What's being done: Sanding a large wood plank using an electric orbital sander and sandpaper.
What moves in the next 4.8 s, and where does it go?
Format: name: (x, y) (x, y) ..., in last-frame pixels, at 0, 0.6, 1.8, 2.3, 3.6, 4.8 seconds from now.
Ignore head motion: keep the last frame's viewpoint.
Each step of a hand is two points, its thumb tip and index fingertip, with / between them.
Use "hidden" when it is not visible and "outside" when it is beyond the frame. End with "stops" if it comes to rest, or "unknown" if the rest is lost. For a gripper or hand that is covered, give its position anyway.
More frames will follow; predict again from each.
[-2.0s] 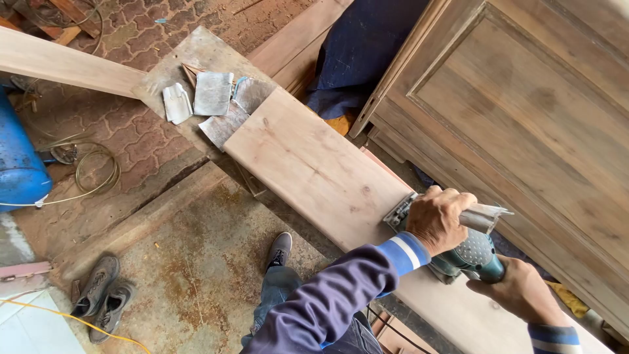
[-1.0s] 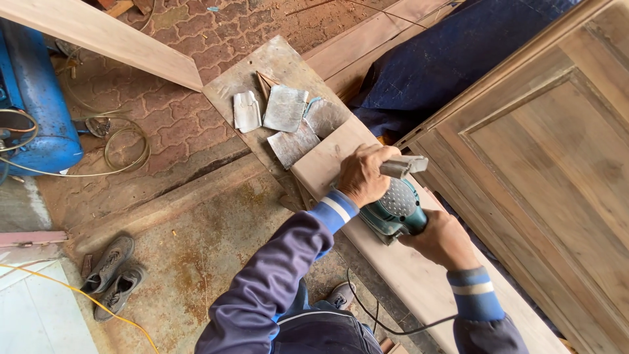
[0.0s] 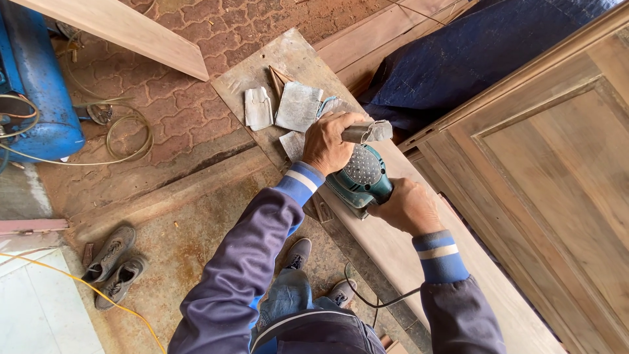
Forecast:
teal electric orbital sander: (358, 173) (369, 184) (369, 167) (413, 167) (455, 223) (530, 342)
folded gray sandpaper bundle: (368, 132) (383, 145) (386, 126) (435, 127) (485, 180) (573, 320)
left hand: (354, 133)/(363, 118) (368, 144)/(377, 132) (372, 123)/(377, 114) (424, 121)/(430, 114) (466, 170)/(477, 168) (550, 315)/(565, 304)
right hand: (368, 208)/(383, 198) (375, 219)/(390, 209) (375, 205)/(392, 195) (412, 204)/(426, 203) (454, 257)/(466, 261) outside

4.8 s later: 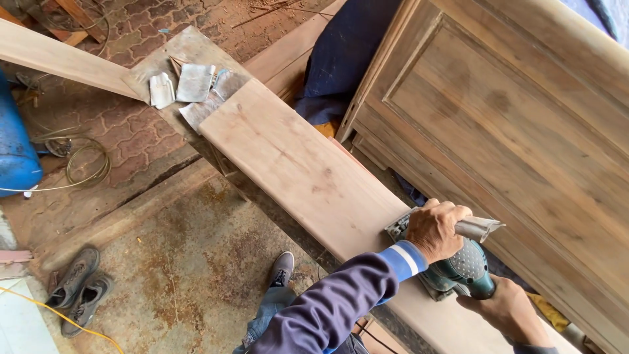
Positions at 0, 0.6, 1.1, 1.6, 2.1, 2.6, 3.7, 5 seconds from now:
teal electric orbital sander: (455, 264) (383, 186) (311, 130) (277, 127) (336, 166) (406, 245) (353, 211) (234, 127)
folded gray sandpaper bundle: (478, 228) (391, 143) (310, 83) (270, 82) (339, 119) (416, 203) (356, 169) (230, 85)
left hand: (460, 229)/(468, 215) (374, 148)/(379, 135) (294, 90)/(298, 79) (256, 85)/(259, 77) (323, 122)/(327, 112) (396, 208)/(403, 191) (340, 173)/(344, 165) (219, 84)/(222, 81)
right hand: (458, 298)/(474, 293) (396, 216)/(403, 210) (326, 157)/(334, 150) (293, 158)/(303, 147) (346, 198)/(356, 192) (412, 278)/(428, 272) (364, 238)/(374, 231) (249, 158)/(265, 147)

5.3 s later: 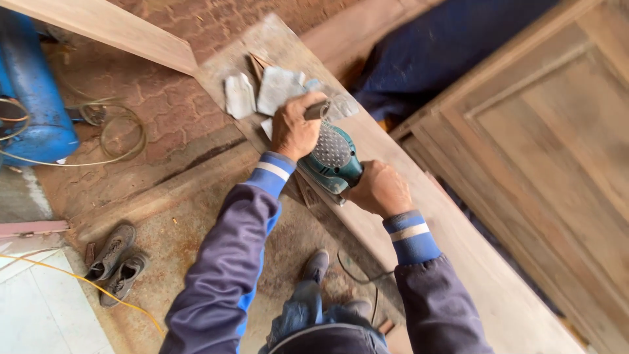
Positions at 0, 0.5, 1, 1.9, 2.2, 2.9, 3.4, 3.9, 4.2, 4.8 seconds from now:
teal electric orbital sander: (329, 157) (409, 249) outside outside (515, 334) outside (513, 326) (462, 267) (445, 253) (460, 291)
folded gray sandpaper bundle: (329, 108) (409, 209) (534, 327) outside (541, 314) outside (550, 306) (490, 240) (469, 221) (488, 264)
left hand: (321, 105)/(323, 102) (402, 201)/(409, 192) (515, 317)/(527, 301) outside/(574, 346) (522, 304)/(545, 294) outside (527, 299)/(541, 288) (471, 233)/(482, 226) (443, 218)/(462, 210) (466, 258)/(486, 250)
right hand: (341, 191)/(356, 181) (415, 285)/(423, 264) outside outside outside/(527, 344) outside (519, 353)/(529, 336) (473, 298)/(479, 277) (458, 286)/(467, 270) (470, 322)/(478, 301)

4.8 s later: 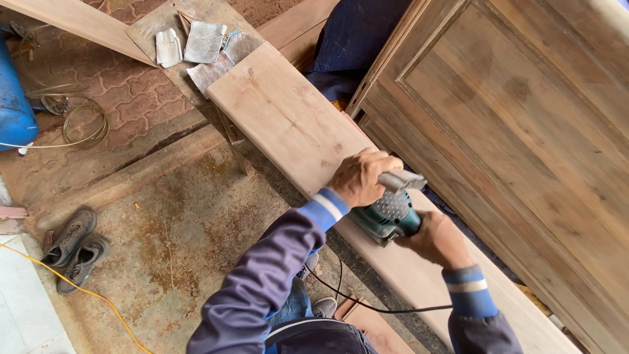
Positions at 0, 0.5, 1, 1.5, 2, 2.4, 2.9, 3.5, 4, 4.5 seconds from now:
teal electric orbital sander: (385, 211) (401, 227) (394, 239) (336, 191) (409, 238) (459, 265) (430, 230) (357, 158) (323, 146) (373, 214)
folded gray sandpaper bundle: (402, 180) (421, 197) (414, 212) (349, 160) (436, 210) (502, 252) (462, 205) (359, 85) (249, 134) (300, 177)
left hand: (386, 179)/(399, 166) (403, 192)/(417, 181) (395, 207)/(409, 193) (340, 155)/(346, 149) (423, 203)/(429, 190) (480, 243)/(501, 234) (441, 202)/(461, 188) (340, 105)/(352, 85) (250, 149)/(252, 127) (295, 179)/(307, 167)
right hand: (397, 240)/(407, 223) (413, 257)/(424, 243) (400, 270)/(411, 260) (345, 220)/(356, 208) (413, 268)/(424, 258) (462, 296)/(472, 295) (431, 255)/(442, 251) (363, 193)/(378, 185) (331, 184)/(346, 175) (373, 256)/(390, 261)

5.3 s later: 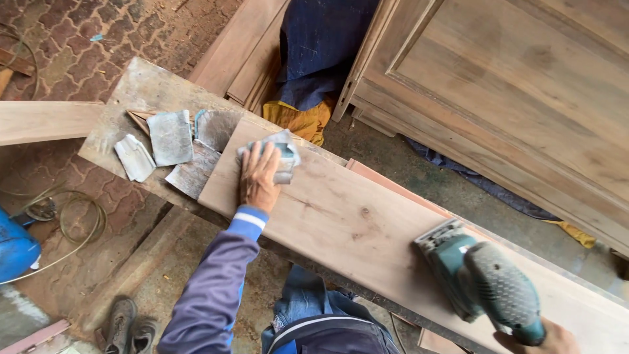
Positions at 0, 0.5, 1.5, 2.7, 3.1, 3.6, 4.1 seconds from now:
teal electric orbital sander: (486, 280) (384, 238) (251, 158) (267, 233) (319, 258) (437, 317) outside
folded gray sandpaper bundle: (276, 157) (240, 174) (273, 110) (263, 177) (322, 202) (471, 274) outside
left hand: (278, 176)/(275, 148) (240, 181)/(234, 163) (252, 118)/(262, 94) (248, 180)/(249, 167) (309, 200)/(310, 188) (468, 272)/(470, 257) outside
right hand: (501, 338)/(514, 331) (410, 284)/(424, 269) (271, 185)/(289, 171) (298, 273)/(300, 250) (342, 305)/(347, 285) outside/(445, 340) outside

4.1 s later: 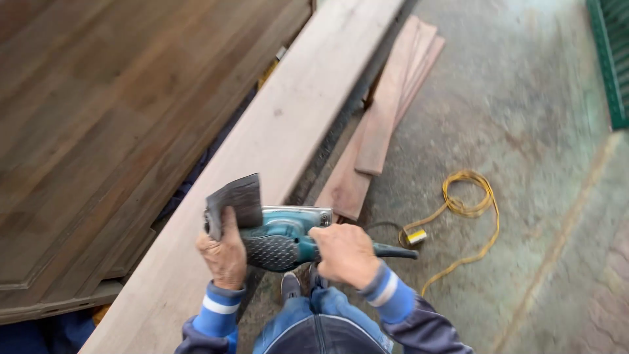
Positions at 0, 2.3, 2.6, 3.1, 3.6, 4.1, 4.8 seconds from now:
teal electric orbital sander: (280, 243) outside outside outside outside outside outside
folded gray sandpaper bundle: (234, 205) outside outside outside outside outside outside
left hand: (229, 211)/(235, 210) outside outside outside outside outside outside
right hand: (328, 260)/(319, 246) outside outside outside outside outside outside

